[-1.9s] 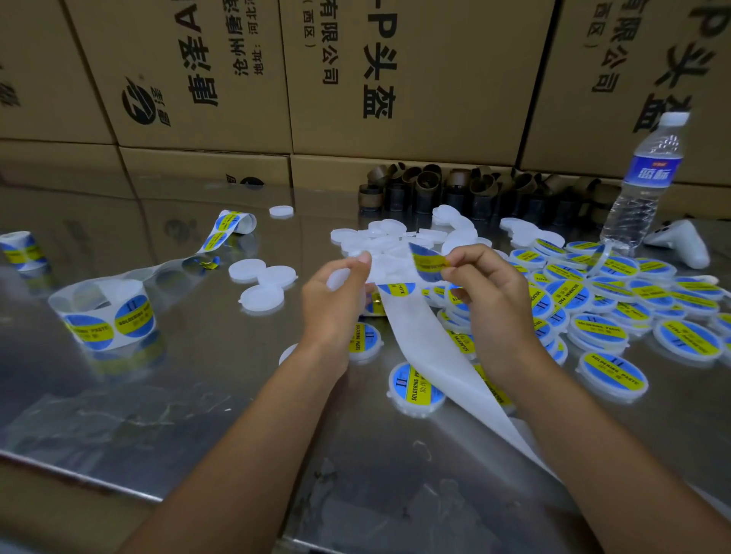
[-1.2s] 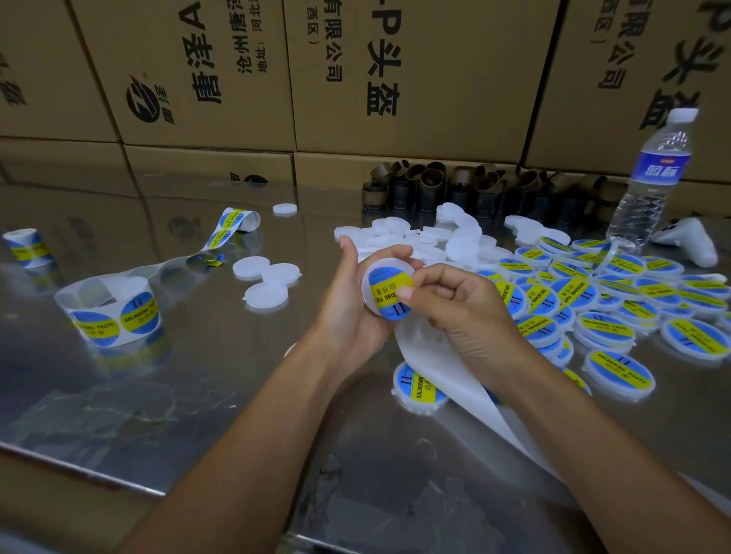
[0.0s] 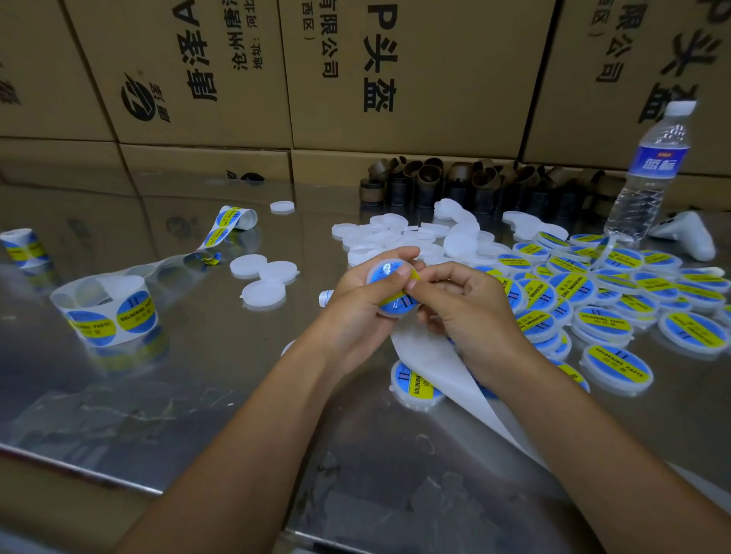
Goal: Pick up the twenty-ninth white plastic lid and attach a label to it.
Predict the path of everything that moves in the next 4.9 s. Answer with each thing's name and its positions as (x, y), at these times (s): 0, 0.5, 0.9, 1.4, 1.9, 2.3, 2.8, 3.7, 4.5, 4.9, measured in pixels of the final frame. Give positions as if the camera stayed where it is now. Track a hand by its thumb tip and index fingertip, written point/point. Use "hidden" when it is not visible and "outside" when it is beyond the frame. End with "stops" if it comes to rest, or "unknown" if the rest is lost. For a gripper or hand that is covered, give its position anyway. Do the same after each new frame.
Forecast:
white plastic lid: (393, 287) (395, 289) (401, 291) (400, 290) (410, 270) (412, 265) (412, 267) (453, 242) (472, 289) (472, 289)
round blue and yellow label: (393, 287) (395, 289) (401, 291) (400, 290) (410, 270) (412, 264) (412, 267) (452, 242) (471, 287) (471, 287)
left hand: (410, 271)/(418, 255) (409, 269)/(426, 255) (410, 263)/(435, 250) (398, 252)/(434, 248) (402, 255)/(418, 257) (415, 267)/(421, 251) (412, 271)/(420, 253) (389, 260)/(401, 250) (341, 255)/(349, 237) (332, 301)/(337, 301)
right hand: (402, 279)/(411, 283) (402, 278)/(413, 285) (396, 277)/(427, 270) (411, 267)/(393, 279) (411, 266)/(407, 279) (411, 267)/(424, 257) (427, 260)/(421, 259) (466, 243)/(462, 243) (524, 262)/(524, 264) (510, 258)/(515, 241)

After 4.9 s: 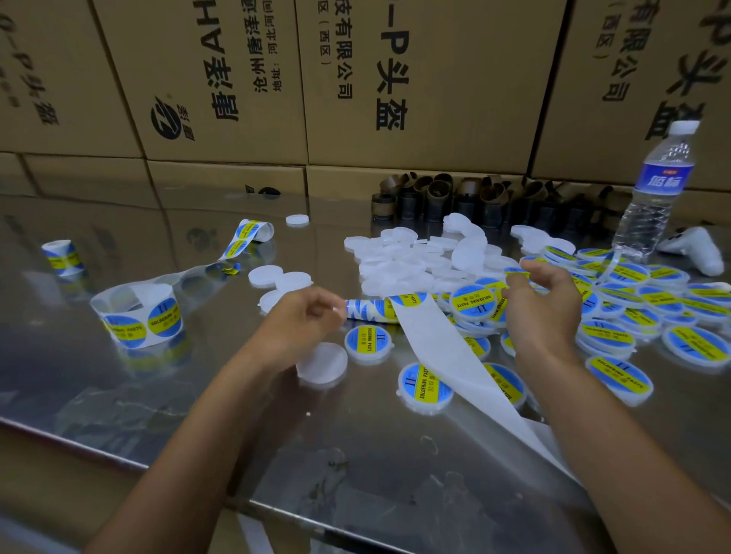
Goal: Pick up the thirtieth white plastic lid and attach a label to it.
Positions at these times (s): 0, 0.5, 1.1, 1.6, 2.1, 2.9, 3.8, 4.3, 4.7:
white plastic lid: (322, 363) (345, 335) (379, 287) (379, 304) (391, 311) (376, 305) (393, 312) stops
round blue and yellow label: (409, 299) (409, 299) (409, 299) (413, 291) (417, 282) (412, 290) (429, 295) (429, 298) (431, 303)
round blue and yellow label: hidden hidden hidden hidden hidden (394, 261) (417, 264) (419, 273) (416, 274)
white backing strip with labels: (444, 352) (444, 352) (444, 352) (462, 348) (459, 351) (444, 358) (449, 365) (451, 369) (451, 374)
left hand: (343, 310)/(348, 310) (361, 339)/(366, 320) (361, 255)/(390, 258) (377, 273)/(391, 280) (384, 269)/(420, 282) (395, 274)/(399, 282) (413, 276)/(425, 288) (413, 276)/(423, 289) (409, 276)/(417, 292)
right hand: (512, 272)/(517, 256) (508, 274)/(508, 260) (438, 298)/(429, 278) (456, 282)/(453, 259) (443, 293)/(436, 285) (440, 294)/(432, 289) (427, 291)/(423, 268) (423, 292)/(424, 282) (422, 300)/(424, 289)

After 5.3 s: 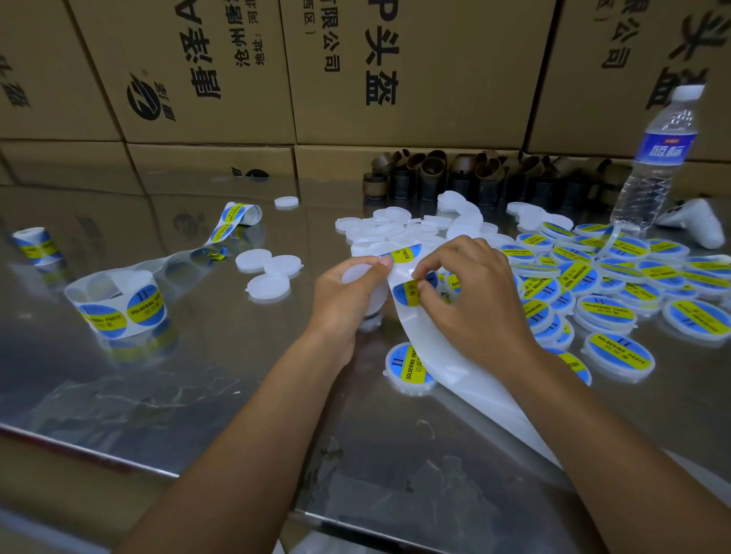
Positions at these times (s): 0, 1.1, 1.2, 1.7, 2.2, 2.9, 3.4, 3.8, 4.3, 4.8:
white plastic lid: (365, 288) (373, 279) (376, 278) (388, 279) (395, 280) (400, 281) (400, 285) (407, 294) (408, 275) (412, 259)
round blue and yellow label: (411, 292) (430, 243) (408, 258) (393, 282) (397, 280) (400, 281) (400, 284) (407, 294) (408, 275) (411, 259)
left hand: (390, 259)/(388, 267) (361, 236)/(388, 250) (349, 236)/(397, 248) (350, 235)/(411, 253) (362, 234)/(421, 255) (414, 268)/(429, 252) (412, 266)/(431, 253) (410, 256)/(437, 262) (414, 262)/(428, 258) (418, 277)/(419, 260)
right hand: (424, 282)/(417, 277) (438, 253)/(442, 247) (414, 264)/(423, 259) (399, 276)/(408, 274) (405, 271)/(415, 270) (408, 271)/(417, 272) (411, 270)/(418, 269) (414, 262)/(443, 265) (425, 253)/(421, 269) (423, 257)/(429, 251)

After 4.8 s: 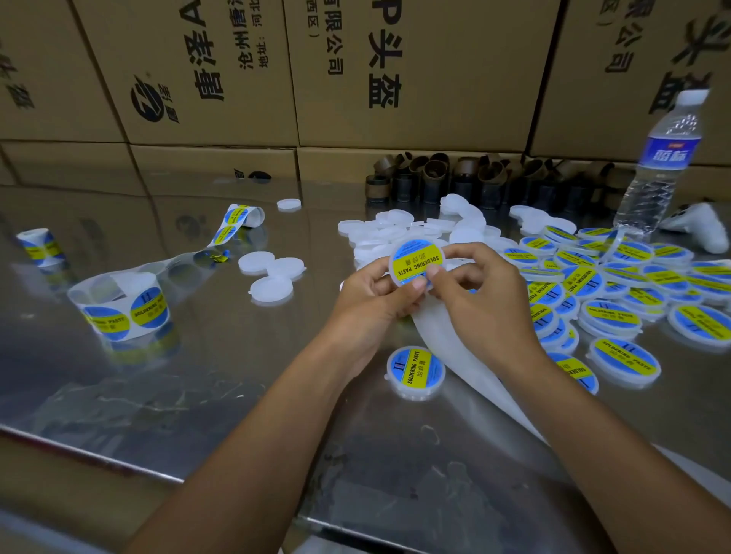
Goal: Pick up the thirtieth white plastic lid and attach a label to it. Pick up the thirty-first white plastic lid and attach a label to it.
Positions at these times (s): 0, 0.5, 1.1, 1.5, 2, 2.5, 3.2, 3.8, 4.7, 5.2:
white plastic lid: (416, 263) (413, 262) (505, 266) (513, 271) (513, 271) hidden hidden hidden hidden hidden
white plastic lid: (271, 289) (271, 289) (271, 289) (271, 289) (289, 293) (389, 263) (398, 270) (385, 285) (381, 294) (388, 295)
round blue and yellow label: (416, 263) (413, 262) (505, 265) (513, 269) (513, 269) hidden hidden hidden hidden hidden
round blue and yellow label: hidden hidden hidden hidden hidden hidden hidden hidden (411, 268) (421, 279)
white backing strip with labels: (445, 348) (445, 348) (445, 348) (445, 348) (445, 348) (445, 348) (445, 348) (454, 334) (444, 335) (438, 344)
left hand: (422, 281)/(422, 264) (417, 277)/(421, 261) (385, 280)/(388, 266) (310, 282)/(318, 271) (285, 295)/(295, 282) (371, 256)/(383, 243) (402, 250)/(414, 240) (396, 263)/(399, 251) (398, 265)/(405, 268) (409, 277)/(417, 268)
right hand: (428, 261)/(433, 255) (425, 267)/(430, 252) (525, 260)/(541, 244) (544, 268)/(563, 267) (530, 259)/(527, 257) (430, 265)/(427, 243) (438, 253)/(438, 261) (443, 278)/(451, 258) (431, 296)/(434, 290) (437, 275)/(429, 255)

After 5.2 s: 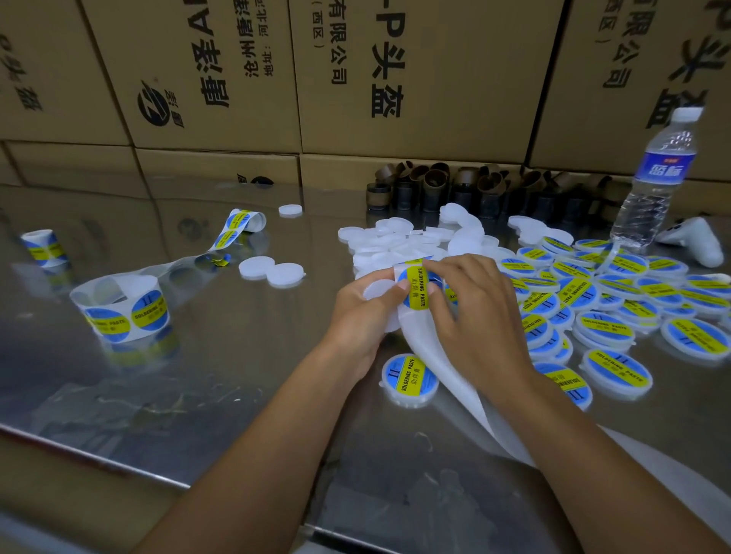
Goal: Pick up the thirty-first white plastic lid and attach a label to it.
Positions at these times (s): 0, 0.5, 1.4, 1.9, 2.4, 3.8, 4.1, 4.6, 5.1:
white plastic lid: (384, 303) (392, 307) (380, 302) (370, 292) (383, 291) (402, 294) (404, 294) (406, 296) (411, 289)
round blue and yellow label: (418, 288) (426, 290) (417, 302) (457, 276) (413, 273) (403, 294) (404, 294) (406, 295) (411, 289)
left hand: (406, 285)/(414, 276) (419, 287)/(428, 279) (397, 273)/(409, 276) (395, 275)/(402, 281) (348, 244)/(405, 260) (376, 241)/(426, 268) (422, 275)/(429, 262) (416, 274)/(431, 262) (414, 266)/(429, 249)
right hand: (433, 284)/(426, 264) (431, 287)/(431, 262) (424, 278)/(425, 284) (463, 241)/(458, 284) (427, 268)/(422, 268) (410, 285)/(418, 286) (412, 282)/(419, 287) (414, 284)/(421, 288) (413, 273)/(422, 275)

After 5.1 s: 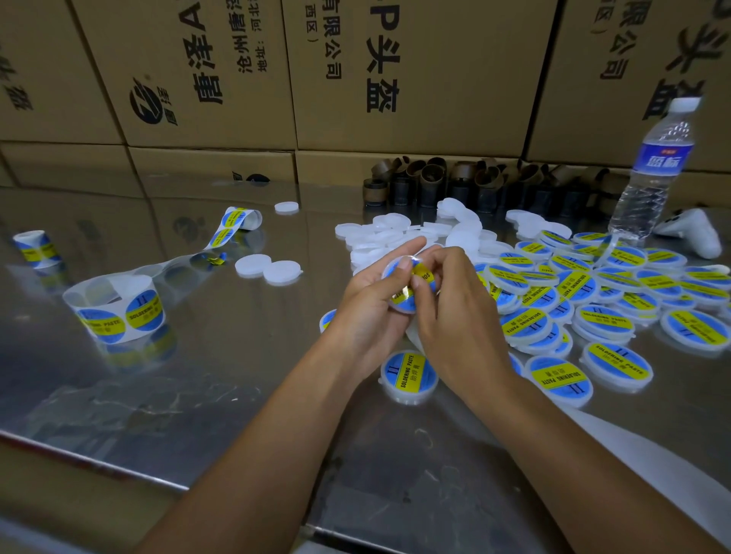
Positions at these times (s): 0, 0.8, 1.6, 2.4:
white plastic lid: (409, 284) (396, 287) (422, 287) (415, 264)
round blue and yellow label: (409, 284) (396, 287) (422, 287) (415, 262)
left hand: (412, 261)/(427, 244) (408, 258)/(418, 246) (419, 266)/(435, 265) (420, 276)/(419, 261)
right hand: (411, 268)/(420, 270) (401, 280)/(424, 254) (434, 255)/(432, 267) (428, 262)/(436, 250)

